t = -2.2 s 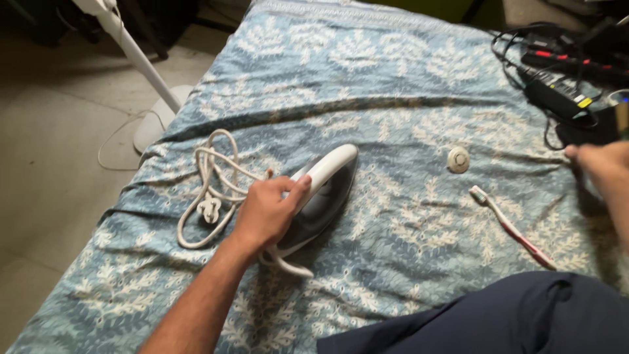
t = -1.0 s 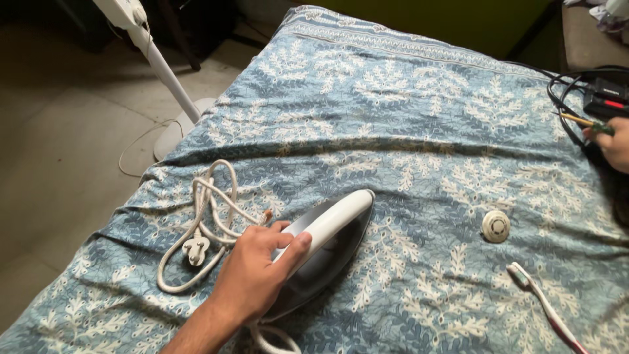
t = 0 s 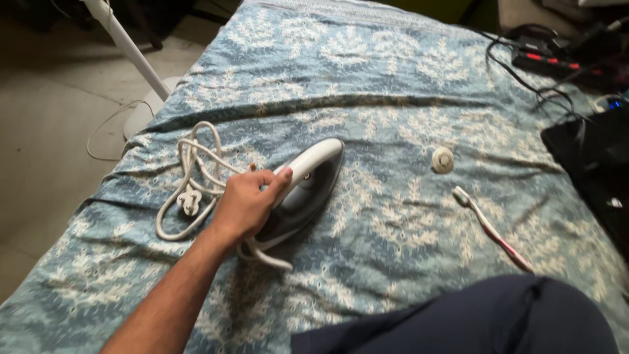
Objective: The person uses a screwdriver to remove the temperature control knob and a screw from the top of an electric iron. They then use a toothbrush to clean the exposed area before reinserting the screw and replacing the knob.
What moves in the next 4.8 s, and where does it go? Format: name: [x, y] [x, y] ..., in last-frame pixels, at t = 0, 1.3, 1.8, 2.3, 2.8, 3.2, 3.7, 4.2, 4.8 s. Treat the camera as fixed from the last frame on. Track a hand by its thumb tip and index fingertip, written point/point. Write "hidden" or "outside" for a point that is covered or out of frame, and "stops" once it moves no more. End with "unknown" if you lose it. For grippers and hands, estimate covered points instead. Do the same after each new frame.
grey and white electric iron: [297, 195] [293, 212] [295, 209] [306, 229] [305, 232] [301, 231] [302, 231] [307, 233] [307, 234]
green-handled screwdriver: hidden [332, 183] [330, 181] [356, 171] [347, 188] [344, 175] [342, 164] [340, 169] [323, 186]
left hand: [287, 174]/[280, 192] [281, 184]/[269, 175] [288, 184]/[282, 151] [294, 228]/[298, 200] [298, 213]/[306, 187] [297, 214]/[307, 189] [300, 215]/[314, 188] [306, 218]/[322, 184] [308, 221]/[323, 186]
right hand: [599, 44]/[596, 46] [337, 179]/[336, 177] [333, 177]/[334, 178] [365, 163]/[366, 161] [353, 185]/[357, 179] [339, 159]/[348, 164] [340, 149]/[347, 141] [341, 158]/[348, 147] [320, 175]/[326, 161]

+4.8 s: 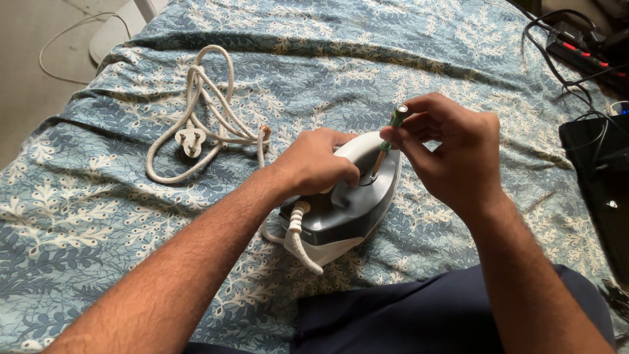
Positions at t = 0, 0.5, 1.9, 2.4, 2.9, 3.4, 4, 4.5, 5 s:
grey and white electric iron: [344, 197] [344, 198] [343, 200] [343, 200] [345, 203] [343, 202] [344, 204] [344, 211] [342, 210]
green-handled screwdriver: [388, 143] [388, 143] [391, 153] [388, 157] [389, 155] [387, 156] [382, 157] [383, 163] [385, 164]
left hand: [352, 182]/[366, 146] [351, 184]/[367, 146] [352, 185]/[367, 145] [351, 186]/[365, 145] [354, 187]/[370, 149] [354, 187]/[368, 146] [355, 189]/[368, 152] [357, 197]/[369, 162] [355, 198]/[369, 156]
right hand: [387, 130]/[400, 114] [382, 129]/[402, 118] [399, 145]/[392, 135] [395, 150]/[386, 140] [382, 136]/[397, 137] [388, 147]/[389, 134] [376, 150]/[383, 134] [368, 146]/[394, 145] [383, 160]/[391, 150]

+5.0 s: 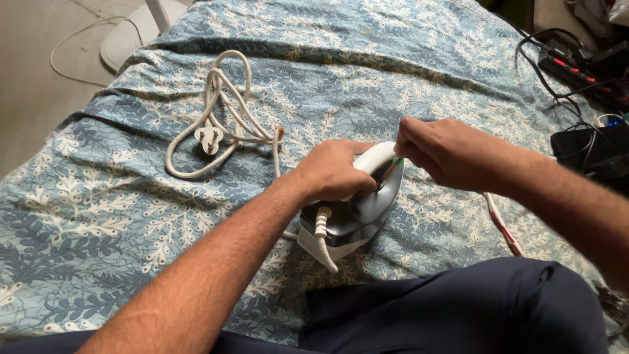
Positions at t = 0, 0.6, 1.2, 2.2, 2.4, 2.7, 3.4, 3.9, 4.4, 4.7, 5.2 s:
grey and white electric iron: [354, 204] [353, 204] [355, 210] [354, 212] [352, 210] [344, 195] [340, 193] [342, 194] [341, 195] [341, 196] [347, 200]
green-handled screwdriver: [397, 160] [398, 168] [389, 183] [391, 175] [391, 173] [395, 147] [378, 128] [373, 133] [370, 130] [369, 132] [387, 148]
left hand: [367, 191]/[379, 154] [369, 191]/[378, 157] [371, 199]/[373, 172] [371, 201]/[375, 175] [368, 199]/[378, 165] [350, 179]/[367, 152] [345, 174]/[359, 154] [347, 177]/[357, 161] [348, 176]/[357, 163] [348, 176]/[358, 164] [360, 187]/[369, 163]
right hand: [395, 156]/[402, 148] [405, 166]/[432, 171] [403, 182]/[420, 175] [408, 164]/[431, 155] [401, 171]/[422, 169] [395, 148]/[424, 155] [376, 142]/[389, 136] [378, 148]/[374, 150] [376, 145]/[370, 146] [375, 148]/[370, 149] [385, 152]/[413, 147]

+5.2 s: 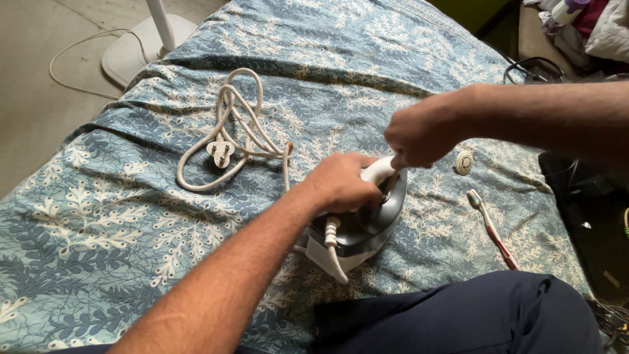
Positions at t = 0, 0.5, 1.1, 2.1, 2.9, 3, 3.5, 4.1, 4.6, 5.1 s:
grey and white electric iron: [360, 214] [358, 223] [362, 216] [361, 215] [362, 216] [362, 217] [345, 191] [343, 195] [349, 195] [349, 198]
green-handled screwdriver: [398, 165] [399, 170] [401, 175] [401, 157] [398, 159] [400, 158] [379, 151] [378, 160] hidden hidden
left hand: [373, 202]/[380, 179] [384, 204]/[378, 186] [375, 206]/[386, 175] [373, 205]/[385, 176] [374, 207]/[380, 183] [374, 206]/[369, 189] [356, 184]/[339, 170] [359, 157]/[348, 129] [364, 160]/[355, 132] [365, 159]/[357, 131]
right hand: [397, 170]/[423, 165] [412, 176]/[427, 168] [405, 180]/[424, 172] [400, 170]/[410, 161] [394, 175]/[403, 164] [396, 176]/[406, 168] [379, 165]/[388, 159] [396, 162]/[399, 166] [389, 171]/[404, 170] [383, 163]/[393, 165]

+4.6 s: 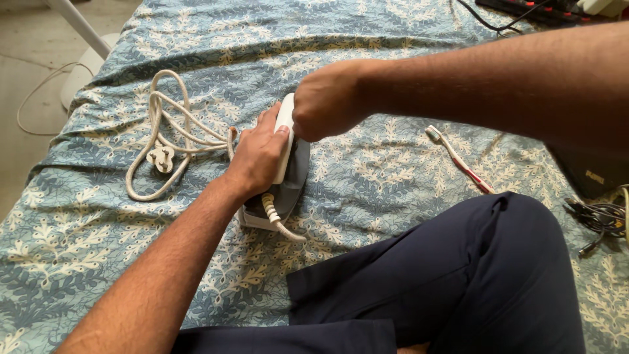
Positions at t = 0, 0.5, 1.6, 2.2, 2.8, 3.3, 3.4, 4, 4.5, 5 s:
grey and white electric iron: [278, 165] [276, 167] [271, 164] [271, 165] [281, 178] [291, 180] stops
green-handled screwdriver: hidden hidden [320, 116] [321, 125] [325, 118] [315, 133] [321, 134] [316, 140] [315, 140] [307, 133]
left hand: [283, 128]/[275, 102] [280, 127]/[275, 101] [273, 149]/[268, 103] [272, 130]/[268, 103] [258, 141]/[276, 157] [242, 143]/[242, 142] [263, 129]/[239, 109] [264, 142]/[293, 120] [270, 139]/[273, 105] [263, 135]/[276, 106]
right hand: [311, 132]/[327, 126] [305, 126]/[316, 125] [327, 115]/[336, 120] [323, 120]/[336, 126] [329, 111]/[344, 121] [323, 124]/[337, 133] [326, 125]/[341, 134] [327, 130]/[336, 136] [322, 132]/[335, 141] [319, 134]/[324, 136]

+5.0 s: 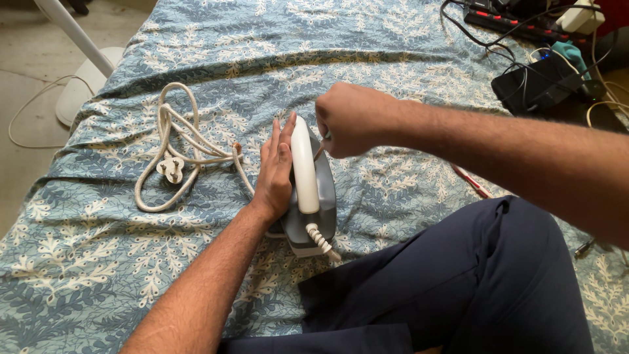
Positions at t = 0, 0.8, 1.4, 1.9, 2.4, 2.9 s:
right hand: [337, 141]/[341, 143] [334, 152]/[346, 140] [330, 142]/[339, 131] [327, 149]/[337, 140] [343, 144]/[347, 141] [342, 148]/[351, 141]

